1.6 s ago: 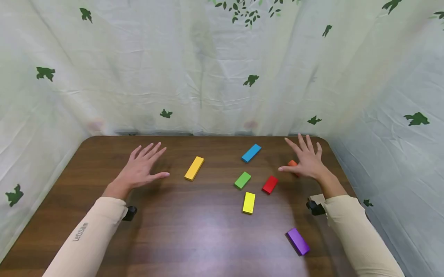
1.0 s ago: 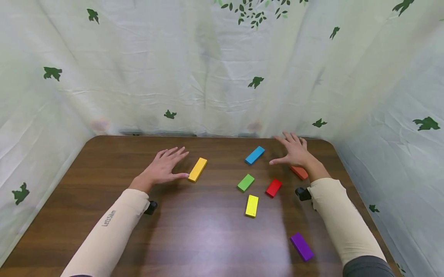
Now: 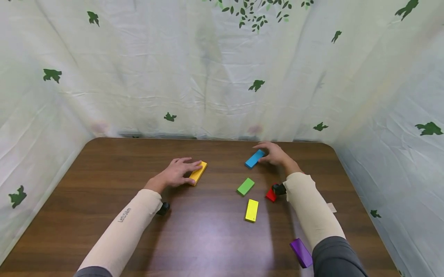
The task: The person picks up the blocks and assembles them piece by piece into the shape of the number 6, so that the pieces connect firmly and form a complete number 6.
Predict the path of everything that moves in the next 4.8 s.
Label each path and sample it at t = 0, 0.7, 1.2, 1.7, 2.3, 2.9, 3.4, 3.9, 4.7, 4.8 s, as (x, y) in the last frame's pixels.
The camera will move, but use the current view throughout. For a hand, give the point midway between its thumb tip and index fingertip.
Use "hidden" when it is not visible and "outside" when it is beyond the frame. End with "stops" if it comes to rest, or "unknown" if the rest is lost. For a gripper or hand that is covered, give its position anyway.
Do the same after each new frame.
blue block: (255, 158) (255, 159) (255, 159) (253, 158) (241, 157) (230, 156) (222, 156) (214, 155) (210, 155) (210, 155)
right hand: (250, 154) (249, 157) (249, 158) (247, 157) (236, 157) (226, 156) (218, 155) (210, 155) (206, 154) (206, 154)

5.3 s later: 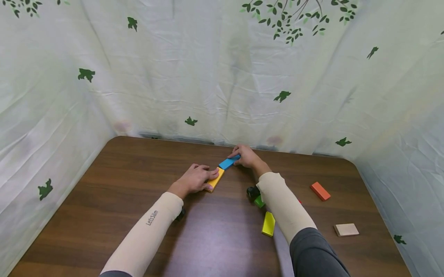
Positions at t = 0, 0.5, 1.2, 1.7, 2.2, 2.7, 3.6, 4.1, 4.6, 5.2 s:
green block: (260, 202) (260, 202) (260, 202) (260, 202) (265, 197) (262, 197) (243, 198) (236, 199) (228, 199) (220, 198)
right hand: (224, 161) (228, 159) (251, 175) (258, 193) (260, 195) (257, 195) (238, 196) (233, 197) (225, 198) (217, 198)

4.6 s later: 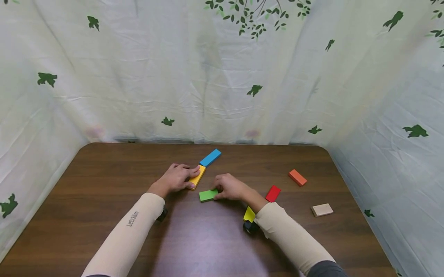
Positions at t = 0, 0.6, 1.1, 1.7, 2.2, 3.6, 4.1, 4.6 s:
green block: (209, 195) (201, 195) stops
right hand: (206, 195) (198, 195) (196, 196) (196, 196) (195, 196) (195, 197) (205, 192) (239, 187)

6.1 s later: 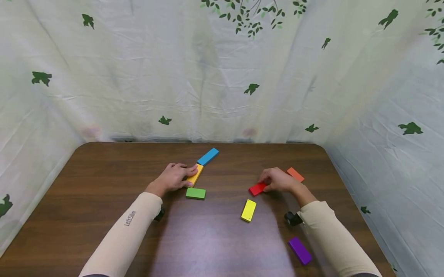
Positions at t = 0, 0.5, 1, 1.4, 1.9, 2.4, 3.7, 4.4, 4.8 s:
red block: (258, 189) (246, 186) (237, 187) (229, 188) (222, 190) (218, 192) (214, 195) stops
right hand: (255, 187) (242, 185) (233, 186) (225, 188) (218, 190) (214, 193) (211, 197) stops

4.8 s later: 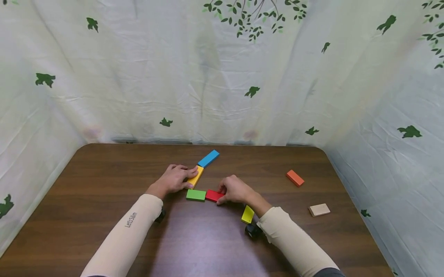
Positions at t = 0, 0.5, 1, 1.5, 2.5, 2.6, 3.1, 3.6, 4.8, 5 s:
bright yellow block: (248, 214) (248, 214) (248, 214) (249, 212) (235, 208) (234, 208) (231, 208) stops
right hand: (211, 199) (224, 197) (239, 207) (241, 213) (228, 209) (227, 209) (224, 210) (223, 209) (257, 183) (275, 177)

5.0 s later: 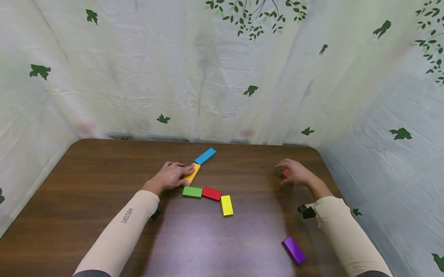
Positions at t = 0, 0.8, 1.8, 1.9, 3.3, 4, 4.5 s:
red-orange block: (287, 174) (288, 179) (264, 193) (263, 194) (259, 200) (253, 202) (237, 204)
right hand: (271, 176) (281, 180) (254, 194) (253, 194) (252, 201) (248, 203) (231, 205)

